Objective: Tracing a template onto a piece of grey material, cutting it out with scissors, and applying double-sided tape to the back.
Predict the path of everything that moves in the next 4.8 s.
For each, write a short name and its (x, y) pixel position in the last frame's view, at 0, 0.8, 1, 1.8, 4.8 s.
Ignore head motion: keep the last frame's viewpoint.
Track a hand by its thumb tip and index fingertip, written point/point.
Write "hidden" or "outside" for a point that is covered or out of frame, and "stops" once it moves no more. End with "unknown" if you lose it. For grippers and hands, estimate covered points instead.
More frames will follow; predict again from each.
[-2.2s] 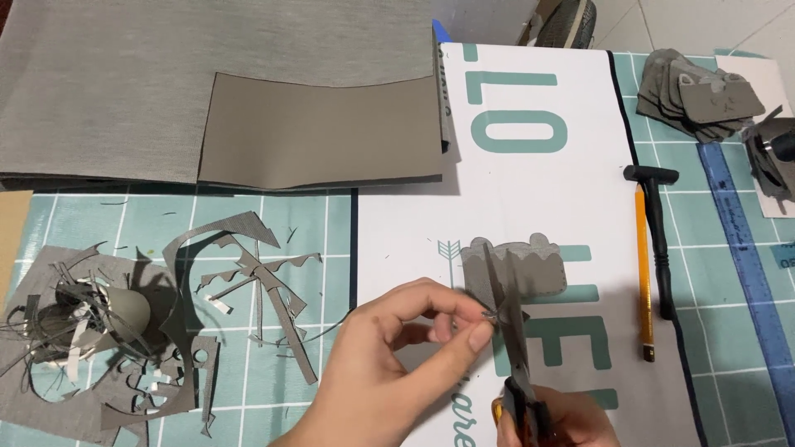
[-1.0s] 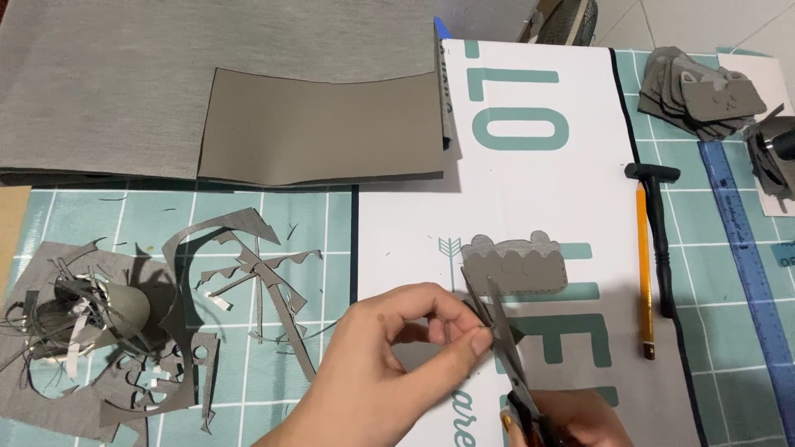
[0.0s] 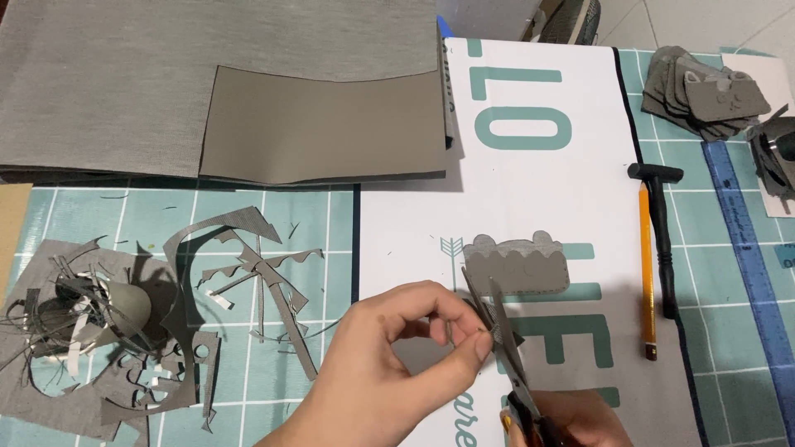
orange-handled scissors: (518, 381) (515, 383) (515, 383) (513, 382) (505, 395)
small angular grey scrap: (494, 325) (496, 329) (495, 329) (495, 320) (466, 316)
right hand: (514, 417)/(512, 418) (503, 439)/(511, 428) (507, 437)/(511, 427) (513, 429)/(511, 422) (527, 429)/(543, 433)

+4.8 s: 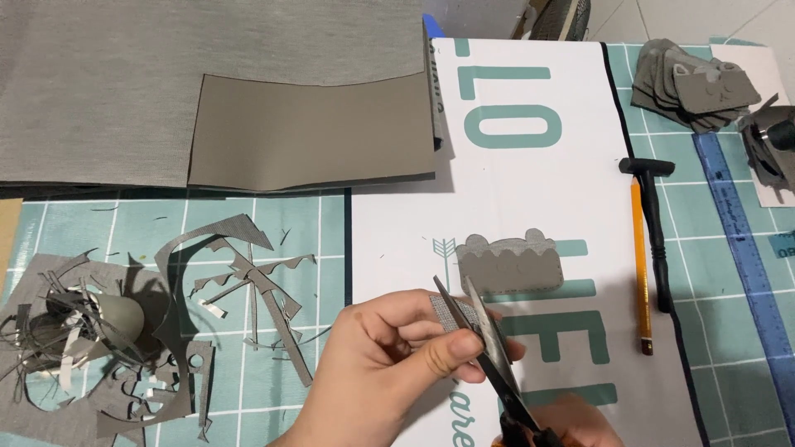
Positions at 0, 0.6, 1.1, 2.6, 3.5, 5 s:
orange-handled scissors: (507, 391) (511, 395) (514, 382) (514, 378) stops
small angular grey scrap: (457, 315) (469, 320) (490, 324) (489, 318) (496, 327) (496, 323)
left hand: (478, 338)/(487, 336) (479, 341)/(494, 297) (479, 334)/(479, 323) (474, 325)/(469, 336) (479, 333)/(470, 344) (488, 341)/(481, 348)
right hand: (530, 425)/(545, 429) (501, 435)/(520, 438) (507, 431)/(503, 423) (501, 421)/(507, 423) (520, 419)/(515, 426) (528, 419)/(519, 432)

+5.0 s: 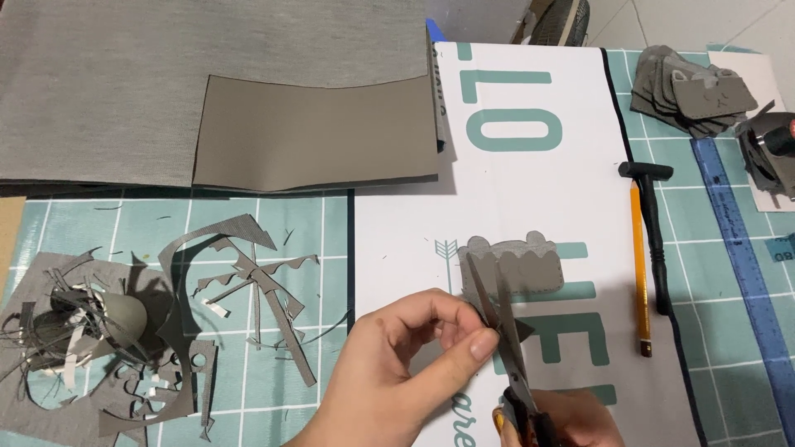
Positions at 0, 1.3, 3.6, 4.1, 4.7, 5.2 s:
orange-handled scissors: (517, 375) (520, 374) (469, 336) (489, 329) (498, 347) (498, 356)
small angular grey scrap: (499, 322) (511, 336) (428, 231) (418, 224) (427, 217) (427, 217)
tiny Y-shaped grey cutout: hidden hidden hidden (427, 263) (436, 298) (440, 296)
left hand: (491, 338)/(484, 346) (497, 350)/(494, 330) (454, 306)/(419, 218) (422, 280)/(399, 221) (432, 302)/(446, 292) (436, 302)/(444, 297)
right hand: (528, 420)/(518, 433) (506, 396)/(538, 410) (488, 364)/(471, 392) (519, 384)/(509, 375) (495, 397)/(491, 404) (492, 412)/(494, 405)

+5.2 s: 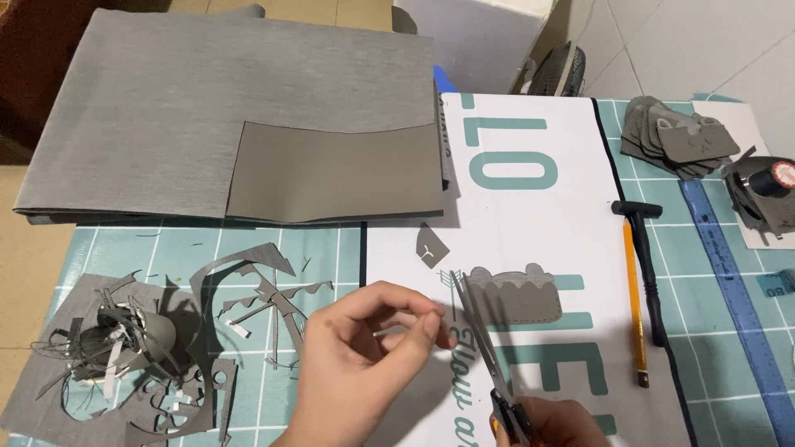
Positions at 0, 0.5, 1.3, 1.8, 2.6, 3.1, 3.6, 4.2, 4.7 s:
orange-handled scissors: (499, 382) (500, 385) (497, 396) (496, 397) (495, 395) (530, 376) (557, 387) (542, 389) (557, 392)
tiny Y-shaped grey cutout: (441, 315) (447, 310) (448, 321) (448, 323) (448, 323) (454, 322) (462, 323) hidden hidden
left hand: (437, 321)/(444, 317) (441, 319)/(451, 291) (451, 331)/(434, 299) (452, 333)/(433, 294) (451, 332)/(431, 294) (453, 333)/(438, 287) (457, 333)/(459, 318) outside/(510, 389) (542, 431)/(564, 436)
right hand: (494, 438)/(495, 432) (493, 437)/(489, 435) (494, 442)/(478, 420) (492, 446)/(478, 431) outside/(478, 426) (524, 437)/(518, 429) (621, 442)/(602, 375) (604, 434)/(589, 378) (519, 402)/(518, 408)

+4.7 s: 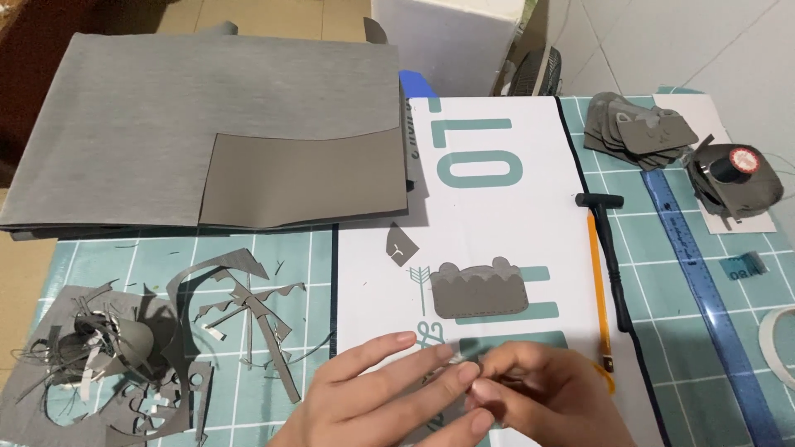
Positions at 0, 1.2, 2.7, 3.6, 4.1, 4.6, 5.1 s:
small angular grey scrap: (401, 246) (369, 286) (228, 324) stops
tiny Y-shaped grey cutout: hidden (512, 289) (490, 294) (491, 290) (481, 298) hidden hidden
left hand: (480, 409)/(493, 410) (362, 293)/(356, 292) (463, 326)/(467, 315) (448, 340)/(474, 316) (461, 326)/(480, 308) (466, 288)/(470, 271) (472, 291)/(475, 284)
right hand: (478, 389)/(477, 395) (519, 301)/(518, 293) (497, 306)/(503, 310) (501, 294)/(497, 296) (492, 315)/(497, 312) (509, 296)/(500, 289) (498, 303)/(500, 295)

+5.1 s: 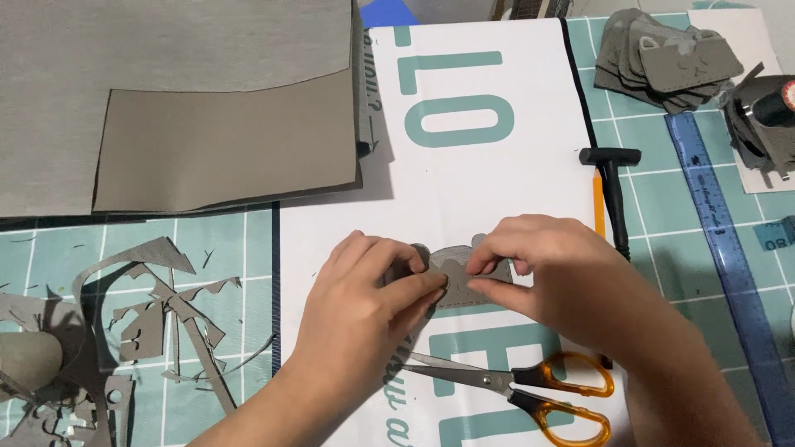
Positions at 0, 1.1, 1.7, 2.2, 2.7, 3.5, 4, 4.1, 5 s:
grey bear-shaped cutout: (456, 273) (456, 273) (456, 273) (460, 273) (463, 257) (451, 256) stops
left hand: (439, 284)/(442, 275) (445, 300)/(446, 295) (443, 304)/(444, 301) (439, 323)/(422, 245) (443, 299)/(445, 246) (434, 292)/(446, 262) (434, 287)/(451, 260) (434, 287)/(451, 258) (428, 284)/(443, 256)
right hand: (475, 291)/(477, 283) (473, 303)/(477, 300) (472, 304)/(474, 302) (512, 316)/(502, 245) (497, 281)/(487, 247) (470, 268)/(470, 263) (485, 271)/(485, 267) (475, 280)/(479, 275) (474, 281)/(473, 281)

